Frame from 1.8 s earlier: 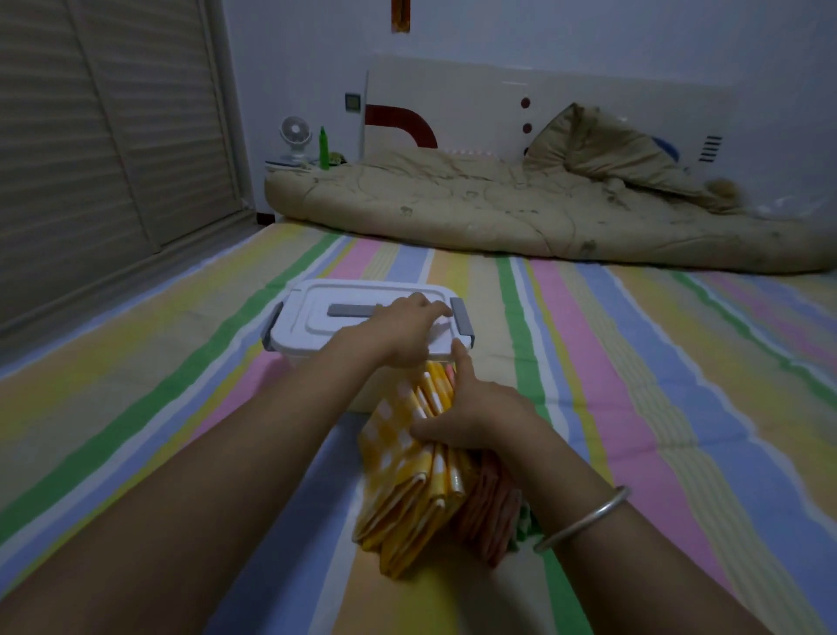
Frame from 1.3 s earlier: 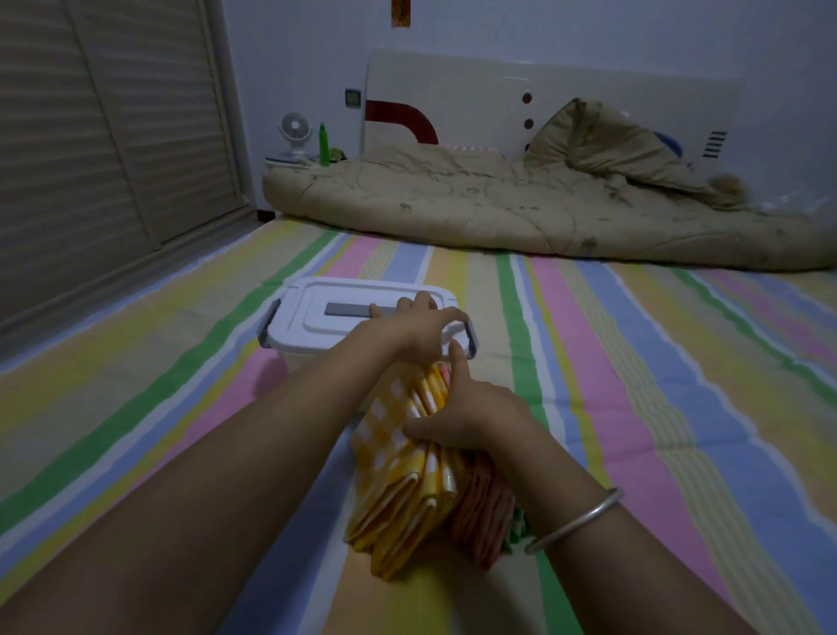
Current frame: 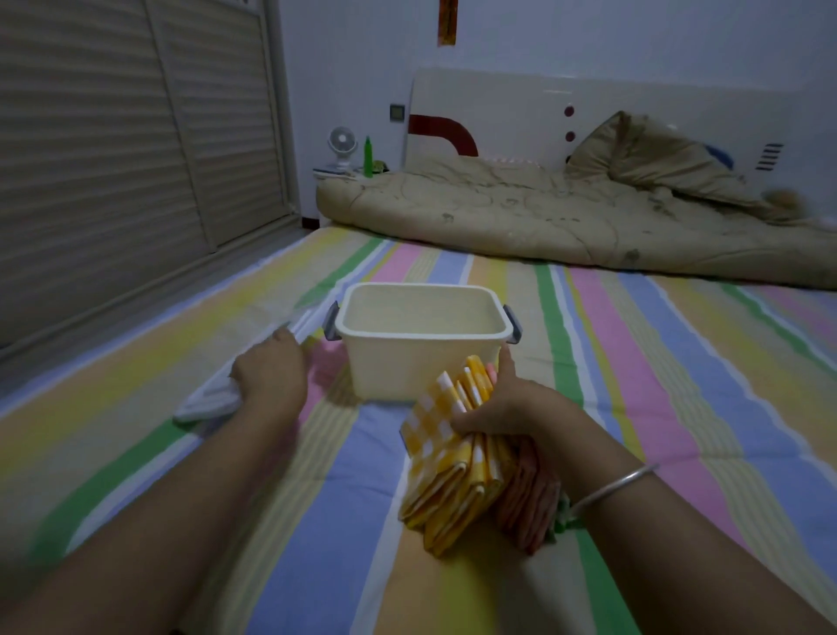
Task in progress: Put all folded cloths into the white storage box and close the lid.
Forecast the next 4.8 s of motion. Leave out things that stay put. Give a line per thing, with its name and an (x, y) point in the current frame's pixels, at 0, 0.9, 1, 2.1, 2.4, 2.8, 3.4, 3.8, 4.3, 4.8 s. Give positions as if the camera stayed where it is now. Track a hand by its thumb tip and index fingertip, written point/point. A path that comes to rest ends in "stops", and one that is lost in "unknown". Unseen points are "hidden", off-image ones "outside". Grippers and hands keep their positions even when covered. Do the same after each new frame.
stack of folded checkered cloths: (476, 458) (501, 447) (512, 442) (552, 435) (545, 431) (555, 432) (563, 468) (558, 487) (561, 505) (554, 467)
left hand: (279, 352)/(271, 340) (465, 434)/(498, 436) (472, 431)/(504, 428) (510, 412)/(546, 418) (497, 407)/(534, 410) (522, 441)/(530, 415) (556, 508)/(487, 365) (553, 506)/(478, 368) (551, 532)/(483, 383) (551, 487)/(474, 368)
right hand: (448, 425)/(505, 340) (518, 428)/(567, 348) (526, 429)/(570, 348) (584, 433)/(568, 383) (578, 430)/(564, 375) (582, 430)/(564, 379) (609, 505)/(580, 469) (551, 366)/(544, 310) (493, 412)/(486, 363) (651, 368)/(624, 348)

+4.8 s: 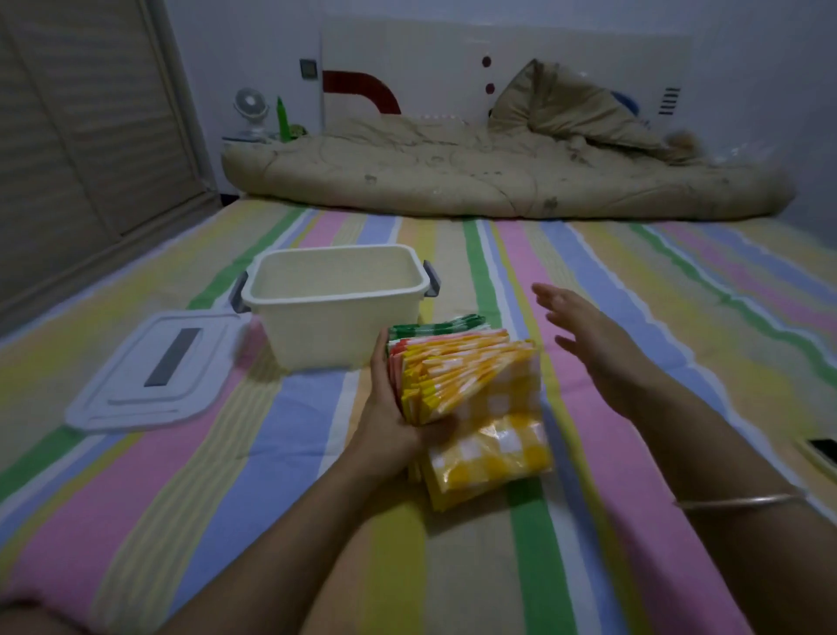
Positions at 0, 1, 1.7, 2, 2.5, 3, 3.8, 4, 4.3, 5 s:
stack of folded checkered cloths: (468, 406) (368, 212) (419, 333) (404, 333) (368, 329) (384, 324) (395, 335) (395, 343) (390, 353) (356, 354)
white storage box: (337, 305) (373, 338) (388, 348) stops
left hand: (465, 424)/(388, 324) (347, 187)/(373, 223) (410, 307)/(417, 347) (401, 320)/(396, 342) (369, 291)/(369, 318) (385, 302)/(333, 291) (392, 330)/(398, 301) (384, 352)/(388, 315) (384, 360)/(387, 326) (215, 362)/(204, 332)
right hand: (549, 301)/(527, 286) (437, 317)/(434, 306) (418, 259)/(437, 257) (409, 313)/(424, 298) (377, 318)/(404, 285) (385, 363)/(414, 291) (384, 373)/(417, 321) (394, 301)/(406, 310) (391, 316)/(394, 305) (338, 341)/(348, 310)

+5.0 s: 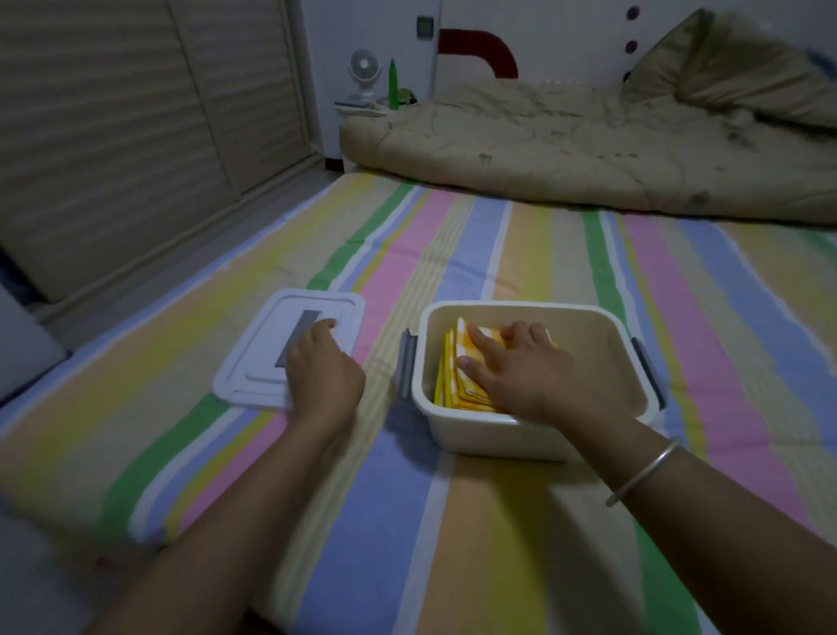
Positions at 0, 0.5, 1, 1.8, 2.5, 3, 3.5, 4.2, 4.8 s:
stack of folded checkered cloths: (479, 372) (477, 372) (469, 375) (507, 394) hidden hidden hidden hidden hidden
white storage box: (530, 385) (530, 385) (530, 385) (530, 385) (530, 385) (530, 385) (536, 420) (535, 422) (534, 366)
white lid with gray handle: (292, 344) (302, 343) (512, 272) (576, 313) (592, 357) (610, 379) (596, 358) (599, 363) (583, 289)
left hand: (338, 354)/(329, 322) (337, 373)/(324, 321) (423, 324)/(471, 294) (460, 374)/(508, 334) (500, 418)/(524, 381) (513, 434)/(529, 398) (458, 336)/(431, 292) (440, 340)/(413, 314) (451, 296)/(431, 278)
right hand: (461, 355)/(470, 319) (463, 356)/(473, 318) (465, 357)/(494, 324) (541, 397)/(565, 381) (548, 430)/(570, 406) (609, 383)/(605, 394) (624, 353)/(634, 328) (628, 357)/(646, 320) (606, 311)/(631, 354)

